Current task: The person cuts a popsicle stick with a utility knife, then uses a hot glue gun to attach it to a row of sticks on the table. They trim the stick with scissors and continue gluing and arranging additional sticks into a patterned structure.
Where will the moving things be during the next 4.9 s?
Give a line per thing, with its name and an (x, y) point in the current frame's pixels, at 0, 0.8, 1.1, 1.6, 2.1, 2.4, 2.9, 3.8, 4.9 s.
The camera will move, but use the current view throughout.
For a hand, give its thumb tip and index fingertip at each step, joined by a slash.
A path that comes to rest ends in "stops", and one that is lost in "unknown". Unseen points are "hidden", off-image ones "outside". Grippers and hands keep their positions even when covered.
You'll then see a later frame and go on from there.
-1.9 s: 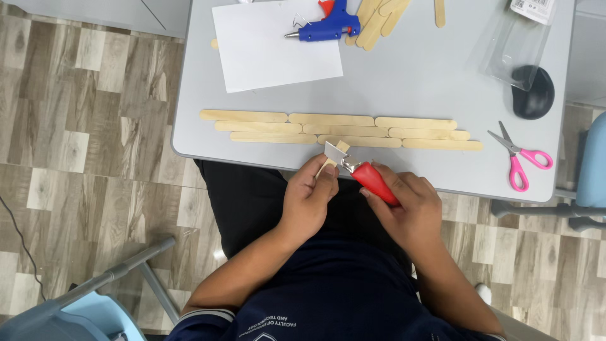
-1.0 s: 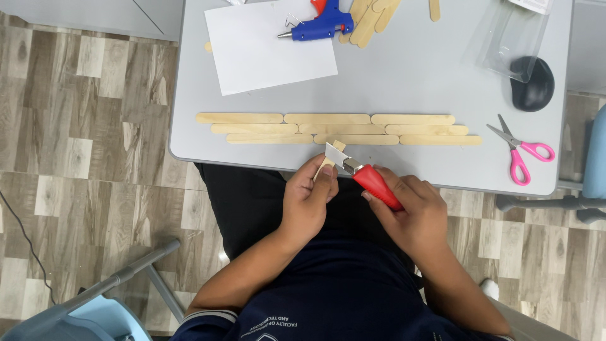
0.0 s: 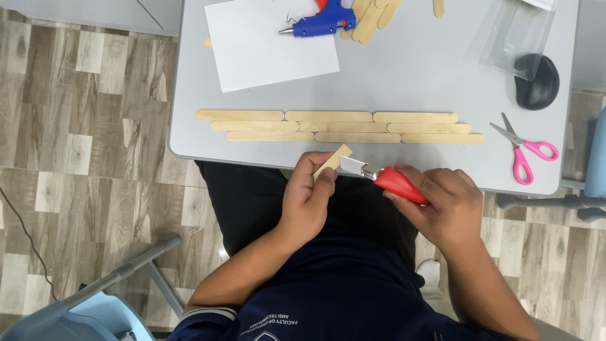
red utility knife: (394, 182) (392, 186) (398, 190) (396, 189) (394, 188) (390, 186) (401, 171) (456, 49) (428, 71)
short popsicle stick piece: (332, 162) (334, 164) (337, 167) (338, 167) (336, 166) (337, 166) (351, 176) (327, 156) (351, 177)
left hand: (331, 171)/(339, 159) (332, 172)/(340, 165) (336, 174)/(344, 164) (338, 175)/(345, 167) (338, 176)/(345, 165) (337, 175)/(343, 165) (350, 182)/(357, 174) (328, 162)/(338, 155) (352, 185)/(350, 179)
right hand: (388, 196)/(401, 165) (384, 197)/(398, 169) (390, 201)/(407, 172) (390, 200)/(405, 172) (385, 198)/(401, 170) (384, 197)/(398, 169) (392, 182)/(413, 155) (453, 83)/(463, 32) (362, 171)/(364, 173)

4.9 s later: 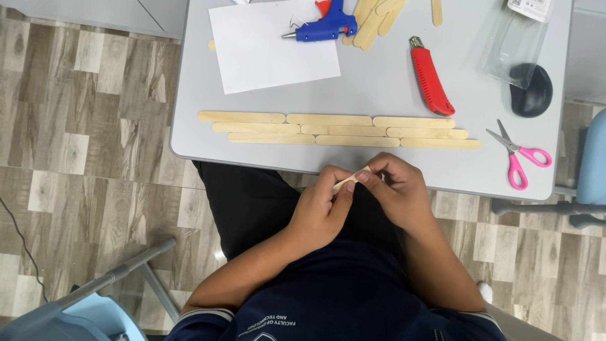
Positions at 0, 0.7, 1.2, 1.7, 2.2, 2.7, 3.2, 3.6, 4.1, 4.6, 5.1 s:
short popsicle stick piece: (351, 180) (345, 182) (295, 127) (290, 130) (222, 114) (246, 116) (294, 131) (296, 130) (293, 130) (301, 134) (256, 73)
left hand: (353, 187)/(352, 182) (346, 186)/(351, 176) (263, 131)/(269, 98) (286, 140)/(283, 128) (214, 131)/(210, 122) (236, 136)/(231, 125) (277, 136)/(284, 126) (282, 127)/(287, 119) (293, 157)/(286, 129) (300, 150)/(302, 131) (247, 88)/(247, 76)
right hand: (362, 174)/(364, 176) (360, 176)/(358, 168) (304, 143)/(305, 134) (308, 132)/(300, 125) (326, 138)/(323, 119) (327, 124)/(329, 117) (317, 154)/(313, 135) (311, 157)/(307, 148) (366, 165)/(363, 156) (497, 86)/(502, 69) outside

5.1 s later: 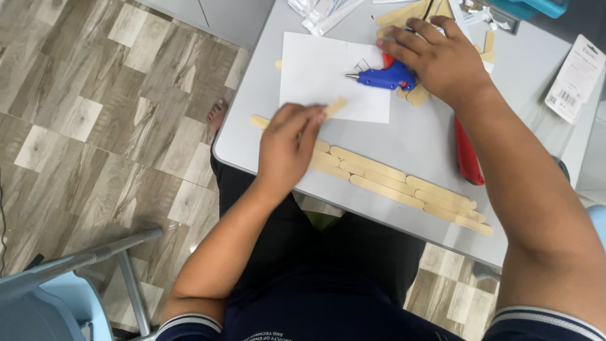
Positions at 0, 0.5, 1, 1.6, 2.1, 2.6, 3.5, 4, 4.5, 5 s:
short popsicle stick piece: (330, 109) (329, 59) (337, 47) (338, 40) (344, 41) (341, 41) (345, 37) (341, 36) (293, 85) (300, 131)
blue hot glue gun: (390, 76) (406, 73) (410, 60) (390, 62) (392, 56) (406, 37) (395, 55) (413, 30) (385, 62) (384, 72)
left hand: (319, 120)/(321, 109) (322, 68)/(323, 53) (332, 59)/(331, 57) (326, 57)/(330, 45) (327, 61)/(334, 45) (327, 59)/(334, 47) (328, 54)/(334, 43) (325, 56)/(331, 43) (275, 111)/(275, 95) (280, 151)/(282, 136)
right hand: (409, 58)/(378, 39) (420, 59)/(396, 42) (413, 72)/(403, 44) (398, 75)/(385, 54) (402, 71)/(401, 52) (415, 52)/(422, 40) (405, 69)/(400, 53) (420, 45)/(427, 32) (399, 46)/(396, 25) (412, 62)/(394, 40)

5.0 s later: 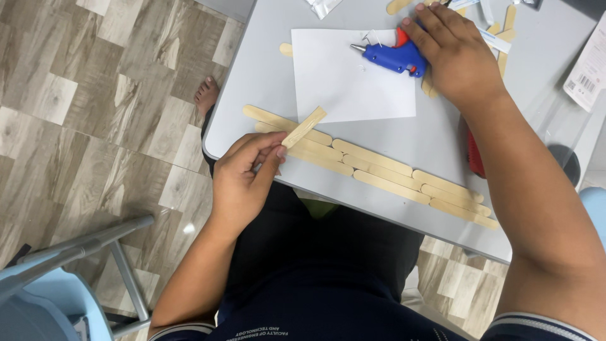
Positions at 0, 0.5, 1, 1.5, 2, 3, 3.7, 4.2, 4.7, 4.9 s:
short popsicle stick piece: (304, 128) (341, 159) (364, 210) (362, 221) (372, 162) (347, 160) (352, 161) stops
left hand: (282, 151)/(284, 133) (314, 173)/(316, 159) (334, 216)/(344, 206) (332, 222)/(346, 212) (319, 169)/(324, 157) (340, 172)/(342, 152) (353, 192)/(353, 167) (353, 191)/(354, 164) stops
right hand: (430, 45)/(412, 19) (456, 145)/(448, 134) (386, 215)/(381, 208) (382, 228)/(377, 220) (390, 181)/(393, 175) (356, 181)/(358, 174) (381, 185)/(386, 168) (380, 185)/(385, 169) (371, 194)/(377, 180) (385, 193)/(392, 178)

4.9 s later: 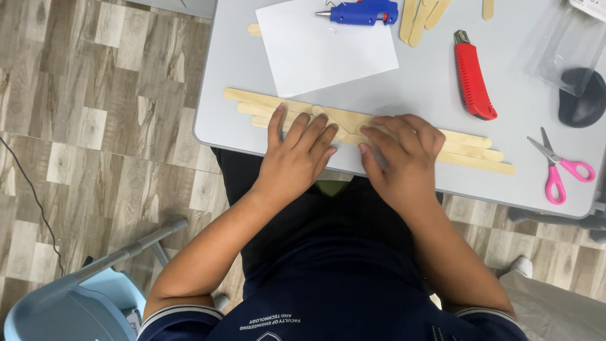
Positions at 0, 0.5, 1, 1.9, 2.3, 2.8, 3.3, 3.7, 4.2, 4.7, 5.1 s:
short popsicle stick piece: (330, 124) (330, 124) (330, 126) (306, 126) (304, 127) (300, 122) stops
panel of joined popsicle sticks: (365, 130) (365, 130) (365, 130) (343, 130) (341, 130) stops
pink scissors: (557, 162) (557, 162) (557, 162) (557, 162) (557, 162) (557, 162) (557, 162) (557, 162) (564, 166) (555, 181) (522, 175)
full-length popsicle stick: hidden hidden hidden hidden hidden hidden hidden (370, 221) (341, 156) (346, 144) (348, 129)
left hand: (335, 149)/(332, 124) (337, 153)/(334, 125) (345, 173)/(331, 125) (319, 173)/(307, 125) (317, 173)/(303, 128) (315, 178)/(299, 130) (273, 180)/(276, 171) (359, 202)/(364, 192) (308, 160)/(314, 151) (311, 156)/(312, 135) (293, 137)/(312, 124)
right hand: (363, 147)/(365, 130) (406, 136)/(408, 126) (355, 244)/(353, 232) (397, 159)/(411, 134) (477, 104)/(490, 87) outside outside (362, 215)/(360, 188) (570, 178)/(582, 169) (563, 204)/(573, 207) (545, 201)/(568, 192)

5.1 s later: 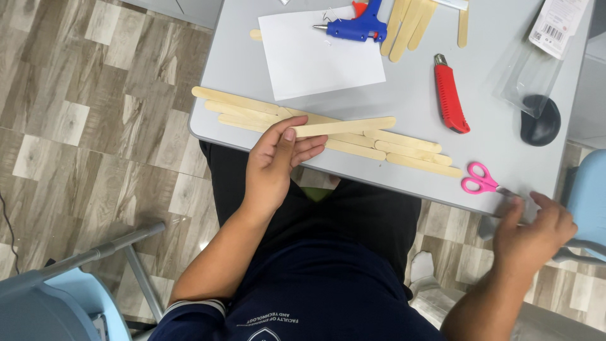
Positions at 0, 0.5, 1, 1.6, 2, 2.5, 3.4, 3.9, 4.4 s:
pink scissors: (490, 185) (511, 186) (521, 194) (440, 206) (360, 205) (360, 206) (363, 194) (369, 182) (370, 169)
full-length popsicle stick: (341, 127) (335, 128) (334, 133) (348, 144) (360, 173) (364, 177) (368, 159) (377, 149) (380, 134)
left hand: (291, 131)/(308, 121) (301, 144)/(304, 135) (300, 152)/(291, 149) (313, 159)/(310, 149) (327, 179)/(328, 165) (333, 179)/(337, 165) (341, 166)/(350, 156) (363, 151)/(358, 156) (364, 134)/(359, 140)
right hand: (510, 208)/(529, 200) (511, 203)/(505, 195) (520, 216)/(527, 212) (419, 230)/(426, 201) (347, 238)/(349, 215) (347, 239)/(351, 222) (351, 211)/(355, 213) (363, 199)/(363, 203) (365, 185)/(362, 194)

